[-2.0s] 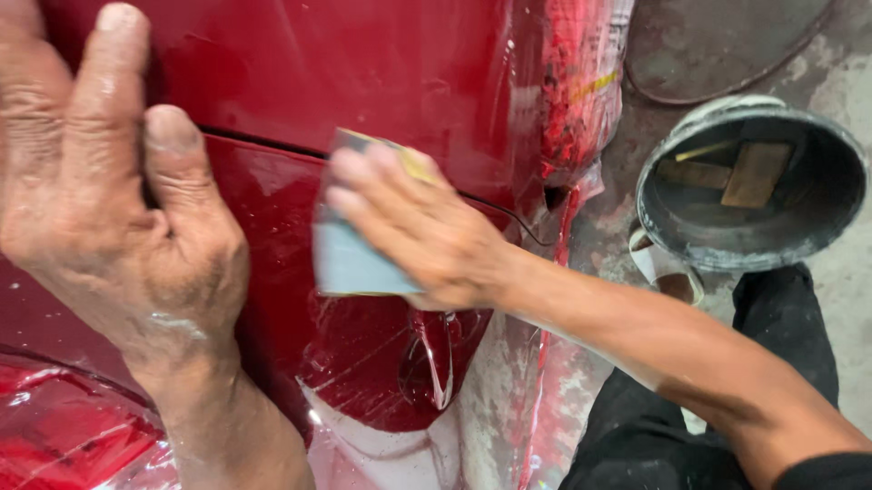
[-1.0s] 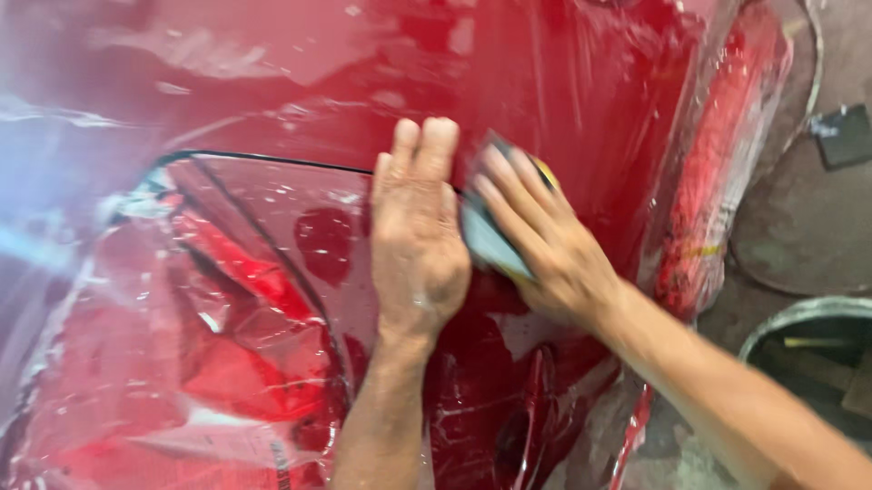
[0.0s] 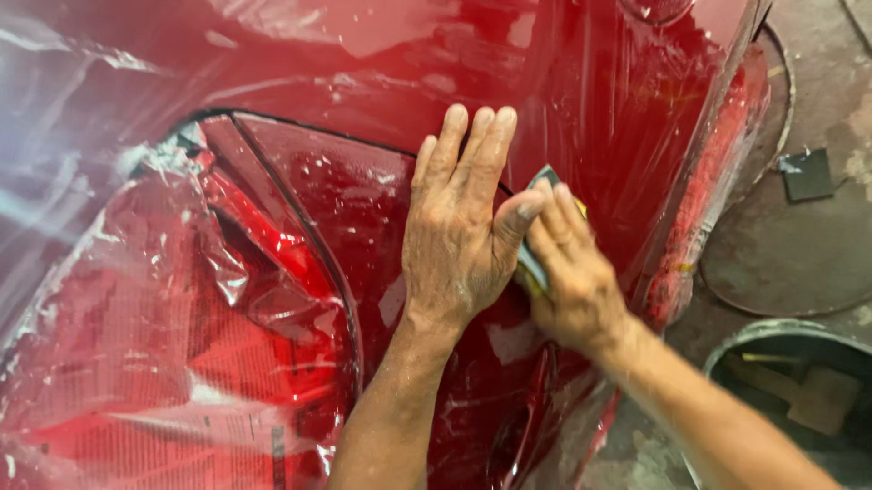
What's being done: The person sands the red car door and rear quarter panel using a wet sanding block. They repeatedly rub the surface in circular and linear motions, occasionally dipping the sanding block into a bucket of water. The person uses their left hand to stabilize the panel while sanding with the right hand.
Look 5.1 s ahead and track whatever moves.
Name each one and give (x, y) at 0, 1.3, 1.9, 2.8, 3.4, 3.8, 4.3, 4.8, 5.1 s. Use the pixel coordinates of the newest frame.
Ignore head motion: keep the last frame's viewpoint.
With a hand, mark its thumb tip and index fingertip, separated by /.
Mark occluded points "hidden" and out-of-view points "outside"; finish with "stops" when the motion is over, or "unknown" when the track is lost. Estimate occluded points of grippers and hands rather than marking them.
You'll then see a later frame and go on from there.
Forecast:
grey and yellow sandpaper block: (548, 229) (569, 123) (538, 178) (524, 210) (589, 54) (616, 62) (595, 88) (622, 87) (592, 185)
left hand: (540, 200)/(509, 115) (583, 185)/(515, 93) (522, 207)/(487, 103) (509, 217)/(474, 112) (524, 216)/(482, 126) (520, 213)/(482, 128) (515, 214)/(478, 120) (508, 218)/(471, 126) (510, 215)/(469, 126)
right hand: (527, 217)/(532, 156) (533, 141)/(549, 63) (523, 200)/(540, 120) (508, 222)/(520, 153) (566, 85)/(579, 24) (591, 98)/(612, 39) (594, 104)/(624, 48) (613, 99)/(633, 42) (592, 186)/(607, 128)

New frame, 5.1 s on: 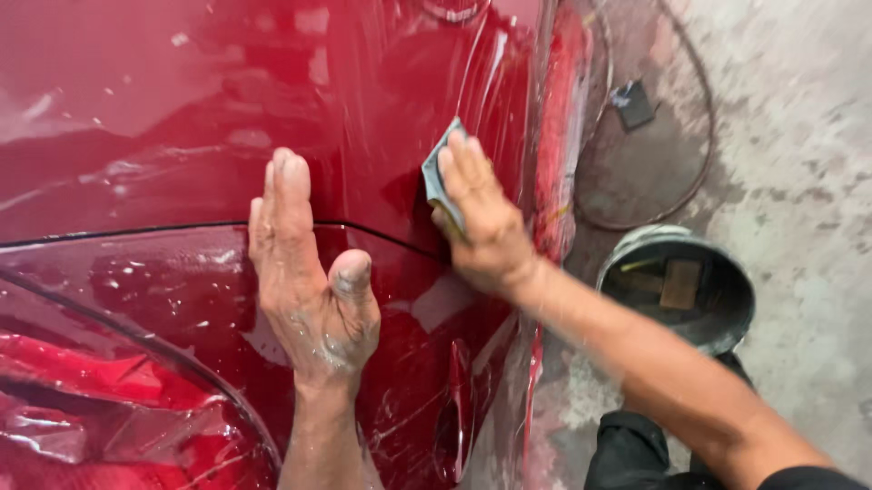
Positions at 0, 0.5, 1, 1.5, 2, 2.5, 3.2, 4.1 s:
grey and yellow sandpaper block: (446, 177) (465, 147) (498, 85) (495, 105) (539, 101) (690, 268) (695, 273) (739, 305)
left hand: (358, 257)/(294, 162) (358, 260)/(299, 173) (357, 261)/(296, 176) (357, 257)/(299, 176) (377, 250)/(313, 172) (462, 170)/(374, 103) (524, 299)/(504, 251) (568, 338)/(544, 295)
right hand: (446, 178)/(442, 120) (461, 167)/(459, 113) (488, 107)/(494, 60) (486, 130)/(500, 79) (516, 101)/(518, 112) (665, 261)/(654, 243) (663, 269)/(652, 259) (705, 288)/(716, 303)

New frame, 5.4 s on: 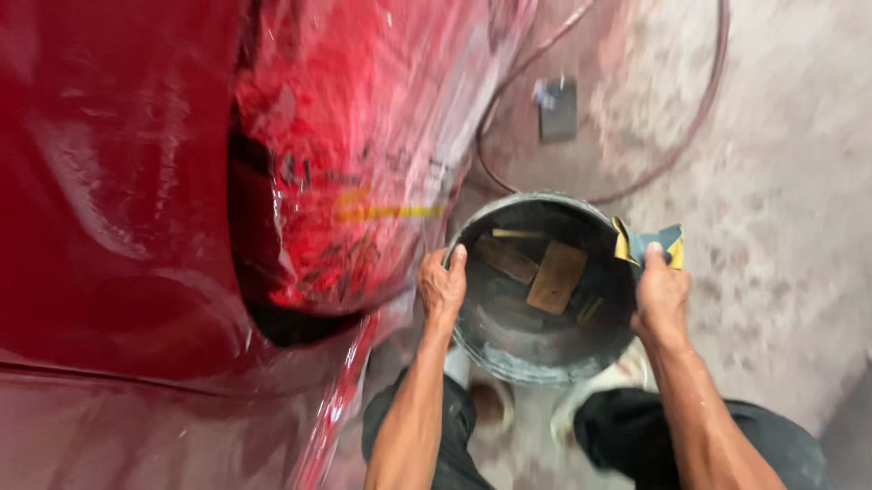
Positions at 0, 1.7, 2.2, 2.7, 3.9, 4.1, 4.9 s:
grey and yellow sandpaper block: (647, 245) hidden hidden hidden outside outside (502, 146)
black water bucket: (545, 289) (552, 219) stops
left hand: (468, 229)/(454, 236) (424, 165)/(390, 145) (240, 162)/(115, 98) (241, 288)/(167, 247) (252, 133)/outside outside (306, 306)/(239, 269)

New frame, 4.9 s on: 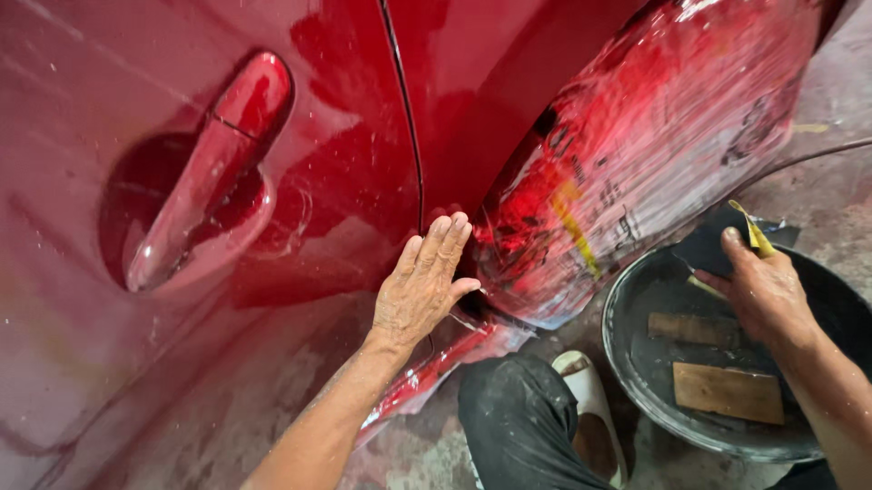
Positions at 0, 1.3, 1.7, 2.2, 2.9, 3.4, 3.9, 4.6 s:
grey and yellow sandpaper block: (722, 241) (690, 299) (668, 297) (619, 294) (556, 261) (468, 249) (454, 271) (463, 260)
left hand: (479, 279)/(465, 218) (480, 267)/(458, 211) (514, 303)/(493, 237) (608, 355)/(618, 275) (536, 291)/(550, 249) (463, 271)/(462, 241) (453, 281)/(450, 258) (466, 264)/(460, 239)
right hand: (723, 217)/(704, 213) (673, 299)/(681, 308) (646, 296)/(658, 305) (624, 287)/(609, 287) (640, 231)/(592, 244) (665, 296)/(660, 271) (669, 297)/(669, 275) (662, 291)/(667, 273)

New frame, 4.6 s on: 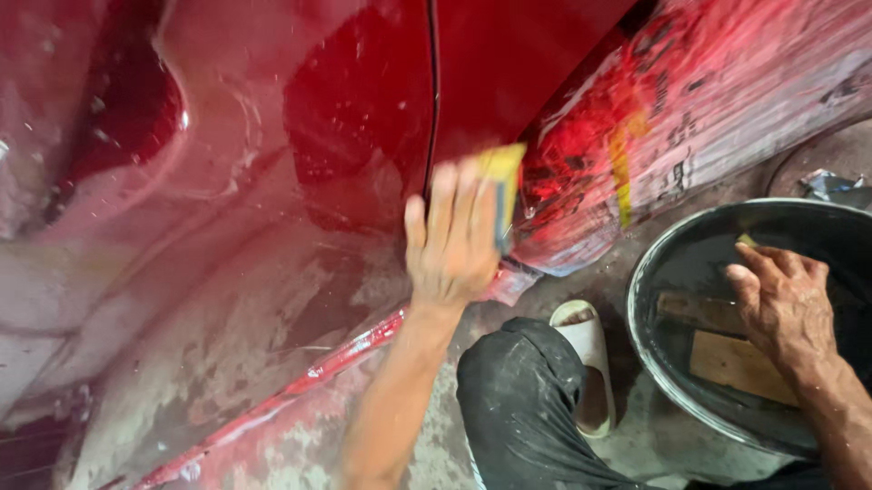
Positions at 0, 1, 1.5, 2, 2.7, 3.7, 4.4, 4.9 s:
grey and yellow sandpaper block: (482, 197) (508, 171) (527, 130) (471, 217) (536, 142) (496, 158) (469, 226) (480, 206)
left hand: (486, 203)/(482, 169) (497, 200)/(493, 166) (505, 175)/(501, 128) (486, 195)/(478, 168) (502, 190)/(504, 152) (511, 171)/(493, 129) (491, 187)/(487, 164) (503, 187)/(494, 156)

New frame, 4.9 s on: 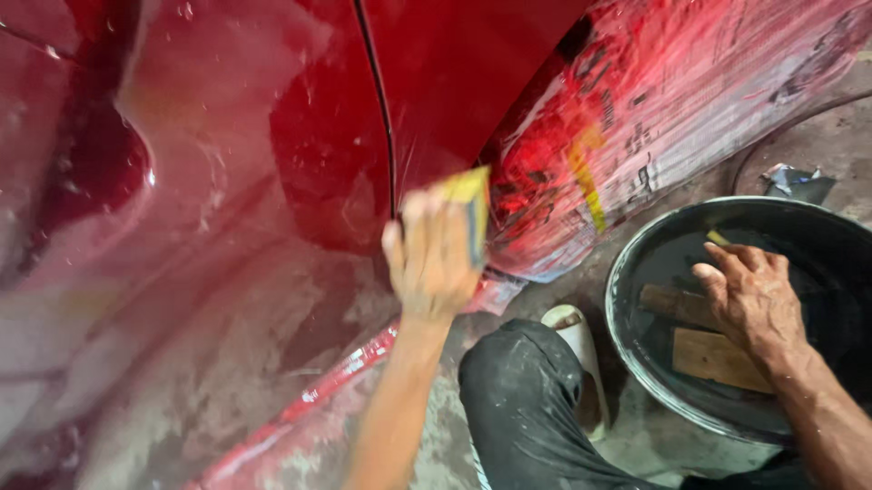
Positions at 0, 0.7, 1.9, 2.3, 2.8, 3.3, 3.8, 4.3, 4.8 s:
grey and yellow sandpaper block: (454, 218) (466, 194) (461, 176) (495, 116) (517, 94) (464, 213) (479, 163) (569, 10) outside
left hand: (474, 198)/(464, 170) (469, 210)/(450, 187) (464, 179)/(460, 137) (483, 139)/(480, 89) (505, 137)/(503, 89) (471, 202)/(454, 175) (487, 173)/(475, 130) (527, 85)/(529, 6) outside
right hand: (687, 259)/(695, 231) (682, 256)/(695, 240) (695, 265)/(698, 239) (694, 263)/(704, 234) (695, 259)/(703, 228) (687, 260)/(698, 237) (691, 266)/(693, 242) (682, 277)/(698, 242) (684, 273)/(699, 240)

